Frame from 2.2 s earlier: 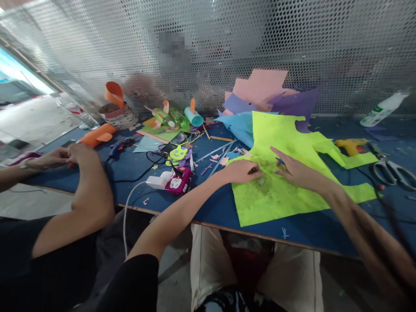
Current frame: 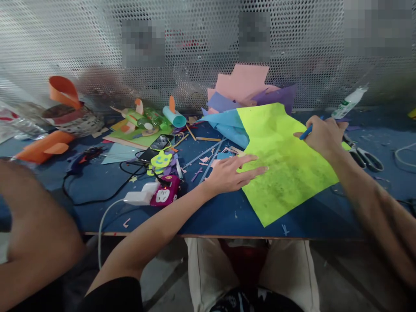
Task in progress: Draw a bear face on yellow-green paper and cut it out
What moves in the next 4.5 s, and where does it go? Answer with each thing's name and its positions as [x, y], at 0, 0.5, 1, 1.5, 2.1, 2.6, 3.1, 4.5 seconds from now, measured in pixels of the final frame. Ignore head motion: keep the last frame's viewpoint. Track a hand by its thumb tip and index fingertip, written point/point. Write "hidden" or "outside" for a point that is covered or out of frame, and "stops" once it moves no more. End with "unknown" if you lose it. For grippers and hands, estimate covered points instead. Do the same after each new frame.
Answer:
blue pen: [306, 133] [297, 169] [296, 176] [297, 178] [294, 176] [292, 176] [293, 166] [293, 181]
left hand: [250, 178]/[260, 171] [256, 185]/[267, 168] [258, 191]/[269, 175] [257, 190]/[267, 174] [257, 191]/[265, 175] [258, 192]/[268, 174] [254, 192]/[265, 173] [253, 196]/[259, 196]
right hand: [298, 131]/[308, 129] [274, 172]/[290, 167] [272, 173]/[288, 174] [273, 175]/[290, 175] [271, 175]/[288, 171] [271, 171]/[287, 173] [296, 153]/[273, 163] [272, 183]/[285, 185]

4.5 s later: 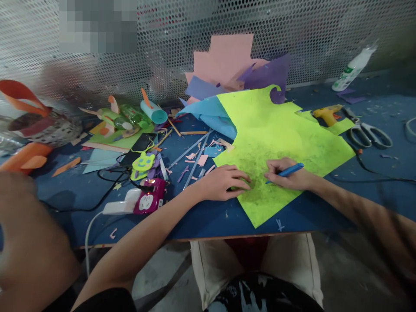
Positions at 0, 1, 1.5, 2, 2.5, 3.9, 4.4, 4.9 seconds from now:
blue pen: [287, 172] [284, 176] [285, 176] [286, 173] [288, 172] [284, 172] [284, 173] [288, 161]
left hand: [244, 193]/[251, 192] [245, 195]/[251, 194] [244, 195]/[251, 193] [244, 195]/[251, 193] [244, 195]/[251, 193] [244, 196]/[251, 193] [244, 195]/[251, 194] [214, 166]/[206, 164]
right hand: [264, 177]/[278, 178] [263, 178]/[276, 180] [264, 178]/[276, 179] [265, 174]/[278, 177] [267, 175]/[281, 177] [263, 174]/[278, 177] [263, 176]/[277, 179] [264, 161]/[272, 164]

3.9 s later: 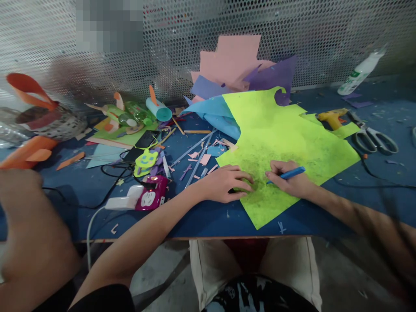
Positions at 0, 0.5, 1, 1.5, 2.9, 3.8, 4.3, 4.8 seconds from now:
blue pen: [288, 174] [288, 175] [293, 163] [276, 158] [249, 148] [176, 160] [172, 162] [167, 164]
left hand: [246, 196]/[253, 194] [246, 195]/[253, 194] [217, 165]/[209, 163] [229, 170]/[226, 170] [246, 163]/[242, 160] unknown
right hand: [266, 175]/[281, 179] [266, 177]/[280, 181] [268, 162]/[276, 166] [264, 161]/[260, 161] [241, 149]/[245, 152] [183, 157]/[172, 157] [170, 171]/[165, 176] [213, 150]/[205, 148]

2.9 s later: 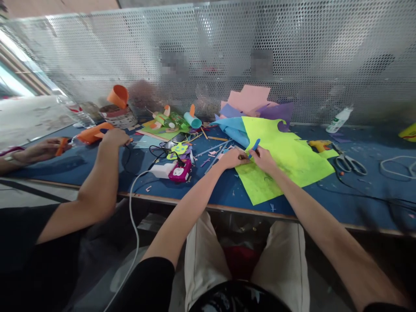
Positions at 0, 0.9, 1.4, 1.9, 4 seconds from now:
blue pen: [254, 148] [202, 150] [201, 149] stops
right hand: [249, 150]/[251, 154] [206, 150]/[198, 149] [195, 157]/[190, 162] [230, 143]/[226, 142] [255, 173]/[244, 171]

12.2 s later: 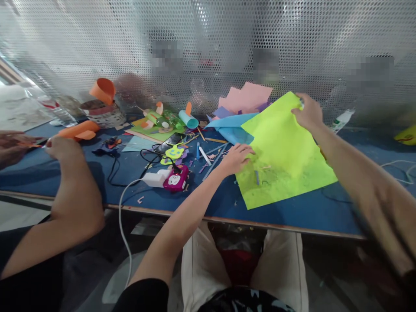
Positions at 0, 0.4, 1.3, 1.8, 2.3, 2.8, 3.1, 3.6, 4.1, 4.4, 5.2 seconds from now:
yellow-green paper sheet: [283, 154] [275, 168] [281, 165] stops
white marker with dark blue end: [302, 101] [276, 128] hidden hidden hidden hidden hidden hidden hidden hidden [294, 158]
left hand: [250, 160]/[255, 155] [260, 184]/[260, 181] [254, 165]/[253, 165] [258, 163]/[250, 164] [255, 167]/[249, 171] [256, 167]/[248, 172] [256, 168]/[250, 173] [256, 168]/[252, 168] [255, 164]/[250, 170] [255, 165]/[251, 170] [250, 168]/[247, 169]
right hand: [291, 109]/[300, 95] [271, 133]/[270, 121] unknown

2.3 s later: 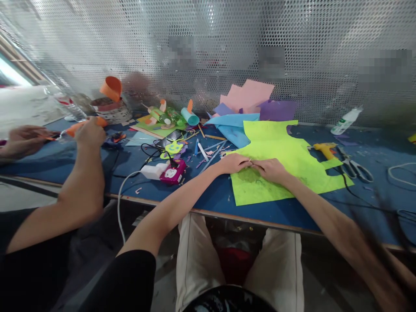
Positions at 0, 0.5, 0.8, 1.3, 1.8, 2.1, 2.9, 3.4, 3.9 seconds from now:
white marker with dark blue end: hidden hidden hidden hidden hidden hidden [289, 155] [277, 169] [274, 172]
left hand: [251, 164]/[245, 169] [252, 164]/[244, 169] [251, 166]/[247, 171] [253, 166]/[249, 166] [251, 161]/[247, 168] [251, 162]/[248, 168] [245, 165]/[243, 166] [245, 172]/[241, 170] [241, 170]/[235, 166]
right hand: [253, 166]/[250, 164] [253, 165]/[250, 165] [254, 166]/[250, 165] [253, 165]/[250, 164] [250, 164]/[250, 163] [249, 164]/[249, 162] [273, 157]/[277, 156] [259, 168]/[259, 173] [255, 177]/[266, 176]

